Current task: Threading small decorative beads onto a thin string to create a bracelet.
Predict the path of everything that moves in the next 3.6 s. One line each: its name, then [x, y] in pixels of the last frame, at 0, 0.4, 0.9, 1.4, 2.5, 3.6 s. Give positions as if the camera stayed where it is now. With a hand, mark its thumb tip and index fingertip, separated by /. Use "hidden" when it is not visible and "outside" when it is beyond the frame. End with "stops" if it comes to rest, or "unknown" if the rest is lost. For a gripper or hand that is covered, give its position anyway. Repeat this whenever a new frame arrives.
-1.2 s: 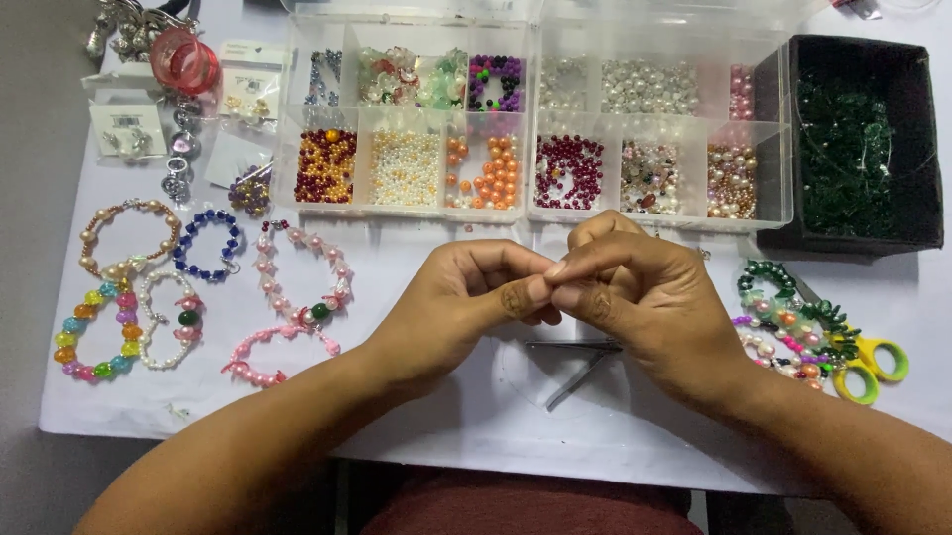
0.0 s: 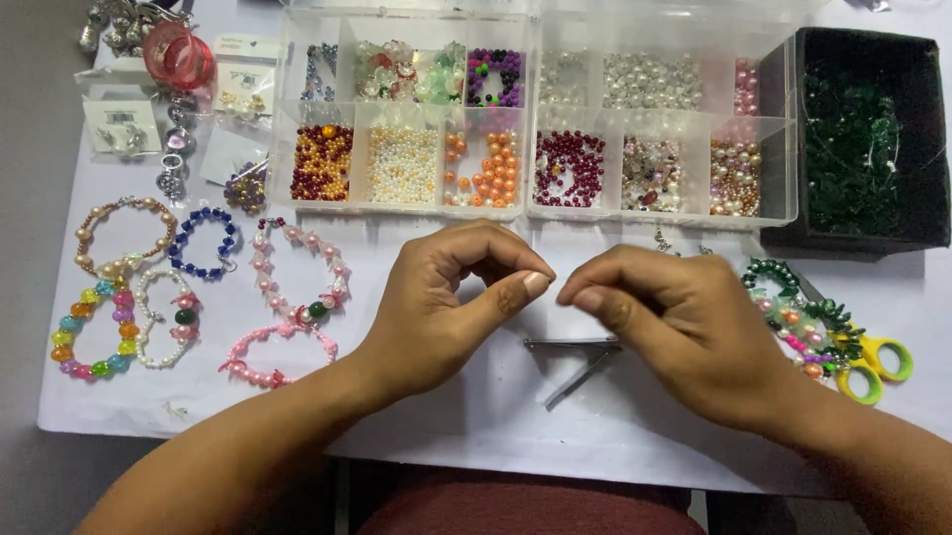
metal nail clipper: [577, 354] [577, 354] [577, 354] [556, 338] [600, 280] [667, 309]
thin clear string with tiny bead: [558, 288] [563, 299] [547, 273] [528, 257] [540, 263] [577, 302]
left hand: [543, 280]/[543, 283] [549, 291]/[549, 297] [533, 265]/[534, 271] [519, 255]/[517, 260] [527, 266]/[526, 259] [562, 302]/[567, 297]
right hand: [584, 296]/[563, 303] [591, 296]/[573, 297] [626, 238]/[659, 232] [572, 353]/[565, 354] [589, 300]/[570, 271] [585, 315]/[595, 325]

